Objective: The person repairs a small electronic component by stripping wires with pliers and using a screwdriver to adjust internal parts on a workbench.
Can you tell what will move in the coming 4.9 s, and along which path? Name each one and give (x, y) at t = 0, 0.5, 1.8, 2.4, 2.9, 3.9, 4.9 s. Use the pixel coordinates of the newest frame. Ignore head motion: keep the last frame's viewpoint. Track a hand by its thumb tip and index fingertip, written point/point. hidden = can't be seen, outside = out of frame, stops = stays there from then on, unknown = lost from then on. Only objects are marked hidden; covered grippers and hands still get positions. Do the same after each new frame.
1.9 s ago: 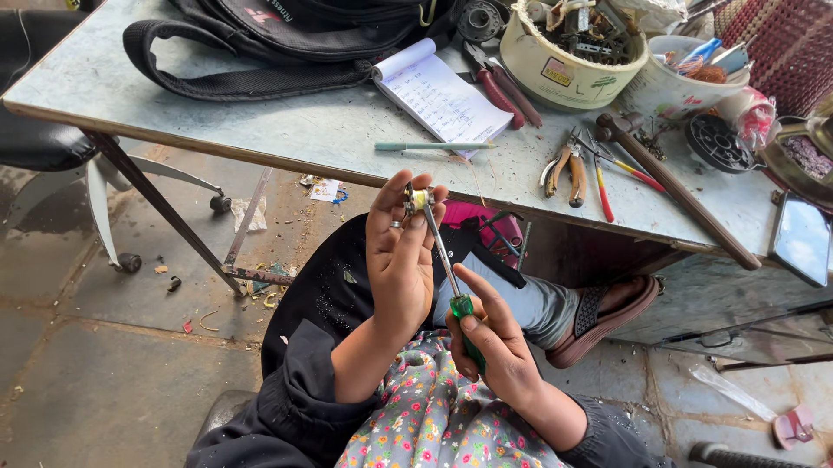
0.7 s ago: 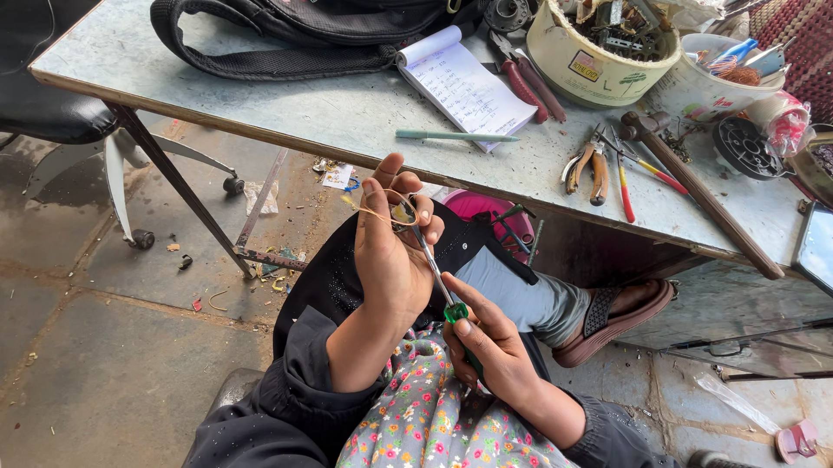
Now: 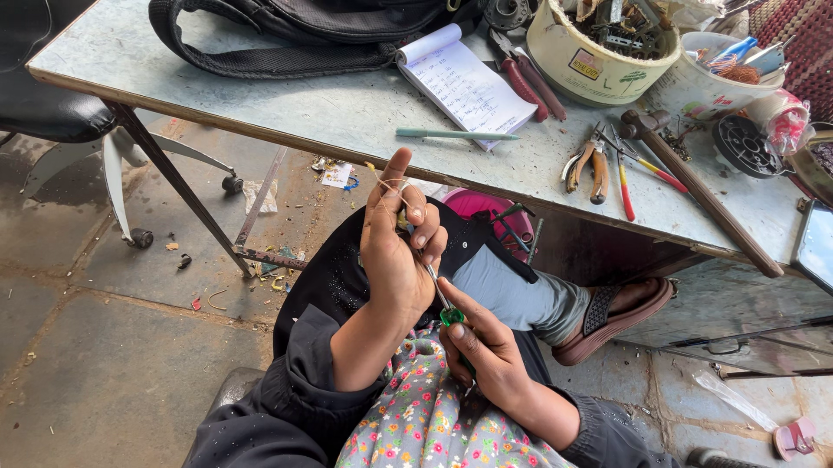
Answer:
green-handled screwdriver: (448, 307) (456, 299) (478, 295) (556, 150) (545, 159) stops
small electronic component with yellow coil and wires: (405, 221) (431, 242) (412, 197) (432, 183) (510, 252) (520, 258) (502, 261)
left hand: (388, 184)/(408, 152) (411, 192)/(445, 168) (356, 168)/(403, 158) (437, 180)/(446, 163) (508, 239)/(498, 221) (524, 272)/(533, 240) (506, 276)/(519, 230)
right hand: (457, 328)/(442, 283) (466, 320)/(455, 276) (470, 319)/(462, 276) (547, 166)/(548, 145) (520, 263)/(525, 239) (535, 261)/(532, 256) (550, 262)/(540, 261)

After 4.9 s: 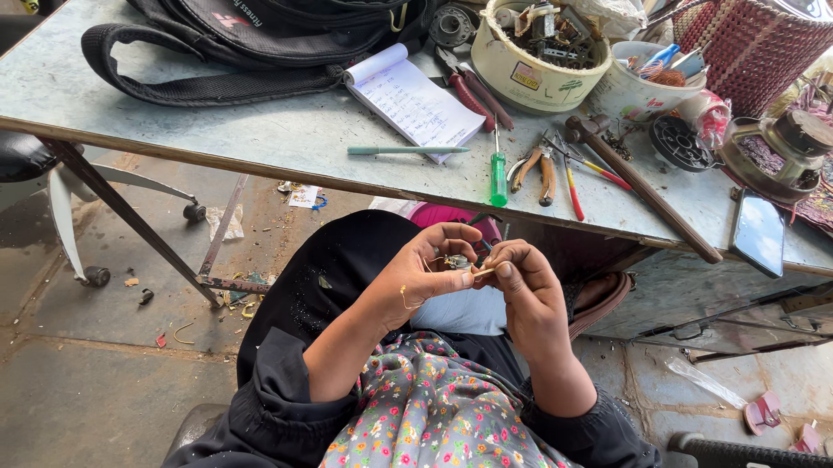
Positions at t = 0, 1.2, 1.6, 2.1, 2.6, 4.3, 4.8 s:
small electronic component with yellow coil and wires: (461, 266) (519, 262) (500, 287) (482, 268) (479, 272) hidden hidden
left hand: (465, 280)/(475, 235) (476, 271)/(513, 314) (492, 318)/(495, 264) (480, 274)/(483, 253) (486, 288)/(489, 257) (418, 300)/(411, 277) unknown
right hand: (505, 263)/(496, 263) (579, 250)/(570, 243) (533, 267)/(527, 263) (598, 250)/(582, 255) (494, 271)/(496, 252) (374, 316)/(366, 293) (465, 294)/(460, 272)

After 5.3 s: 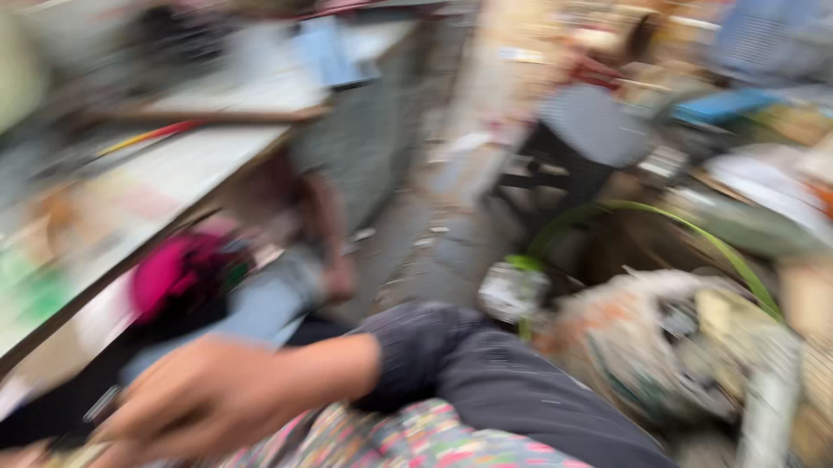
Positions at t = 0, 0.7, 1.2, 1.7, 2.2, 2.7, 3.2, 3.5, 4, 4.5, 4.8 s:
small electronic component with yellow coil and wires: hidden (181, 335) (167, 362) (107, 348) (46, 341) (108, 339) (116, 339) (115, 338) (123, 341) (131, 335) (135, 321)
right hand: (158, 443)/(135, 431) (224, 337)/(239, 341) (169, 300)/(184, 309) (152, 297)/(143, 290) (205, 223)/(220, 229) (159, 289)/(156, 261) (150, 344)/(122, 338) (150, 359)/(120, 350) (146, 346)/(109, 328) (168, 332)/(120, 324) (159, 321)/(123, 307)

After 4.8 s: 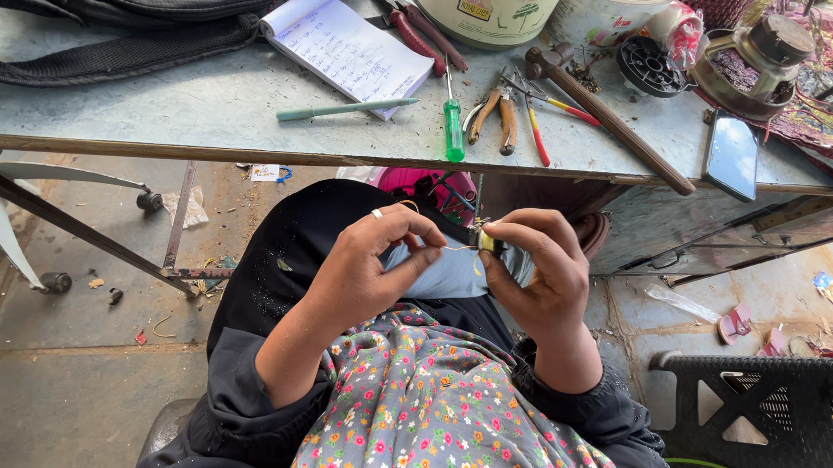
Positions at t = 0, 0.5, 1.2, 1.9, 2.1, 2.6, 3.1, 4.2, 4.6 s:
green-handled screwdriver: (453, 113) (453, 113) (453, 113) (453, 113) (453, 113) (460, 105) (463, 201) (361, 234) (360, 229)
small electronic component with yellow coil and wires: (483, 239) (468, 248) (465, 249) (463, 239) (447, 224) (415, 214) (346, 187) (319, 187) (323, 190)
left hand: (438, 252)/(440, 239) (459, 269)/(459, 220) (466, 267)/(464, 228) (461, 257)/(460, 215) (440, 236)/(439, 185) (403, 237)/(398, 189) (348, 197)/(346, 172) (313, 176)/(322, 176) (317, 176)/(324, 178)
right hand: (485, 250)/(493, 227) (464, 265)/(477, 235) (479, 256)/(481, 242) (483, 241)/(479, 235) (480, 205)/(482, 189) (453, 130)/(460, 80) (497, 216)/(477, 183) (392, 282)/(366, 231) (389, 275)/(360, 226)

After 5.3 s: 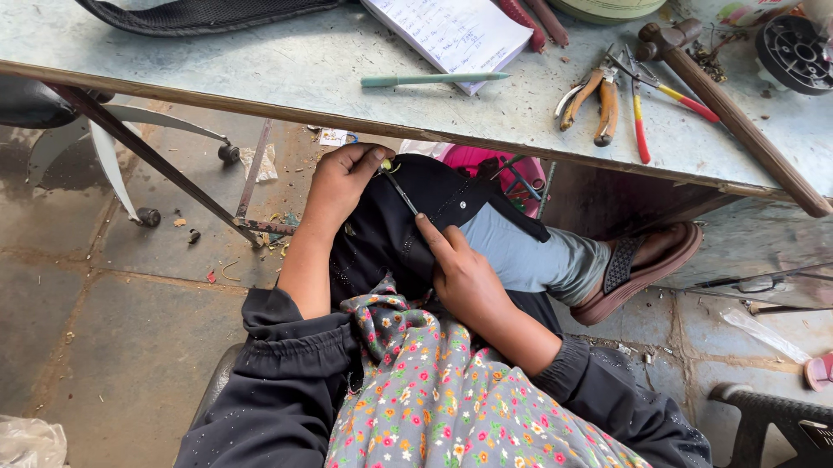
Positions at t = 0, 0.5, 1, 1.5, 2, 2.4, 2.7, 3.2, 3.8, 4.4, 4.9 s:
green-handled screwdriver: (420, 218) (416, 218) (418, 220) (413, 217) (418, 217) (421, 217) (420, 215) (427, 220) (424, 214) (448, 224) (550, 81)
small electronic component with yellow coil and wires: (385, 164) (382, 163) (385, 163) (386, 164) (384, 161) (384, 165) (386, 163) (387, 166) (385, 164) (380, 163) (437, 222)
left hand: (381, 153)/(387, 154) (377, 152)/(386, 156) (377, 150)/(382, 139) (380, 153)/(389, 150) (376, 151)/(384, 139) (380, 155)/(390, 150) (380, 156)/(391, 150) (379, 154)/(384, 136) (380, 157)/(388, 140) (373, 152)/(372, 128) (429, 207)/(448, 188)
right hand: (443, 270)/(421, 214) (438, 268)/(417, 213) (439, 271)/(420, 218) (437, 268)/(416, 212) (438, 266)/(421, 216) (447, 263)/(422, 215) (449, 262)/(419, 214) (451, 268)/(426, 217) (452, 262)/(420, 215) (458, 251)/(448, 207) (542, 115)/(553, 75)

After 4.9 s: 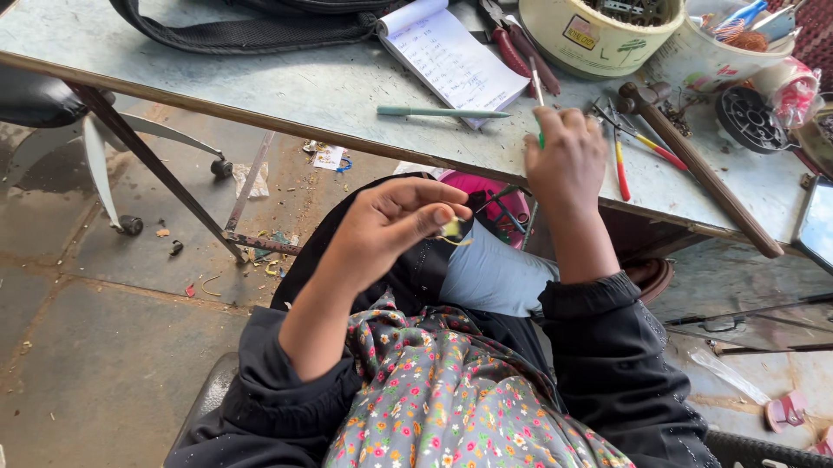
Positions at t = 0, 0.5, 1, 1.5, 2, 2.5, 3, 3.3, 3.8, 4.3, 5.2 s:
green-handled screwdriver: (541, 114) (510, 107) stops
small electronic component with yellow coil and wires: (450, 227) (479, 256) (483, 266) (505, 260) (512, 261) (500, 232) (500, 229) (503, 230) (526, 263) (518, 258) (513, 265)
left hand: (445, 213)/(460, 198) (483, 235)/(491, 203) (499, 242)/(485, 235) (501, 277)/(517, 246) (506, 271)/(526, 240) (495, 253)/(506, 216) (494, 246)/(499, 205) (498, 247)/(503, 207) (513, 275)/(533, 239) (510, 273)/(528, 237) (499, 275)/(520, 247)
right hand: (535, 143)/(545, 109) (486, 267)/(492, 247) (489, 271)/(493, 261) (514, 263)/(521, 251) (520, 264)/(529, 252) (507, 244)/(506, 229) (506, 232)/(499, 219) (597, 236)/(592, 221) (545, 275)/(553, 258) (525, 264)/(535, 254) (523, 273)/(531, 261)

